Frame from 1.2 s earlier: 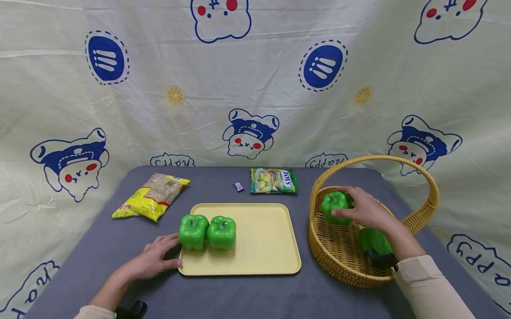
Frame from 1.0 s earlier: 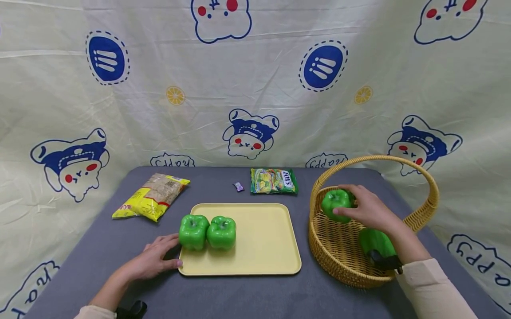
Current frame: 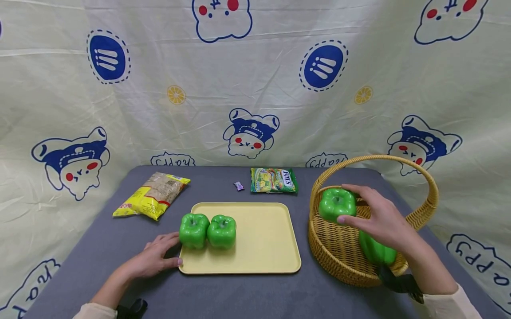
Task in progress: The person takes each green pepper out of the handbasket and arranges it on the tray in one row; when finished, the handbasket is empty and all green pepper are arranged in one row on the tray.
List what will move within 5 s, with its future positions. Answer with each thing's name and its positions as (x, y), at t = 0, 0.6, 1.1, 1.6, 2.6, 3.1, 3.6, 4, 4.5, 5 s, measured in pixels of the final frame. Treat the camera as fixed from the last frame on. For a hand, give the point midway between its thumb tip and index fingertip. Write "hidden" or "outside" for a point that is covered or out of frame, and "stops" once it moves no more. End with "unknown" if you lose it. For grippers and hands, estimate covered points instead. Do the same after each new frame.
green bell pepper: (338, 206) (316, 215) (295, 220) (280, 222) (255, 231) (252, 231) stops
right hand: (346, 202) (328, 212) (306, 218) (291, 218) (267, 225) (263, 223) (262, 223) (263, 221) (270, 215) (286, 208)

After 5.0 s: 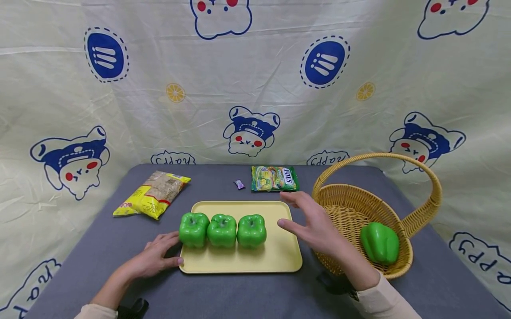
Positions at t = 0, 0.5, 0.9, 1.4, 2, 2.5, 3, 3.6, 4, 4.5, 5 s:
right hand: (287, 207) (300, 208) (311, 211) (327, 211) (346, 212) (358, 214) (364, 218) (366, 223) (369, 223) (371, 225) (367, 225)

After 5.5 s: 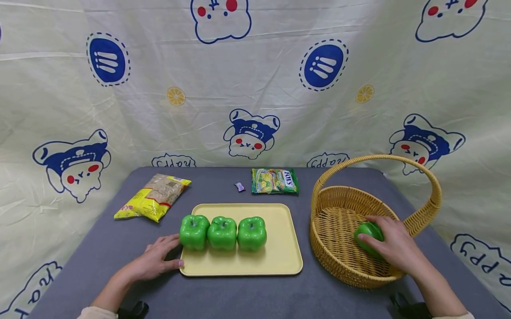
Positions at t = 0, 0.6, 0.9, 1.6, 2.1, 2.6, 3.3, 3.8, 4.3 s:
green bell pepper: (370, 239) (373, 242) (370, 243) (367, 244) (363, 237) (361, 230) (352, 224) (343, 222) (330, 220)
right hand: (368, 224) (371, 225) (366, 226) (365, 231) (364, 224) (363, 217) (355, 215) (348, 215) (336, 215)

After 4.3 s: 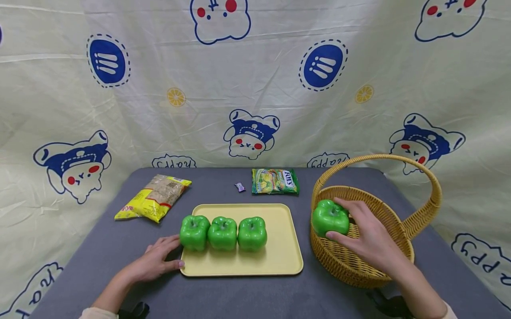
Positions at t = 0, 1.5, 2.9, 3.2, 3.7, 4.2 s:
green bell pepper: (331, 220) (298, 226) (284, 231) stops
right hand: (336, 215) (306, 222) (293, 226) stops

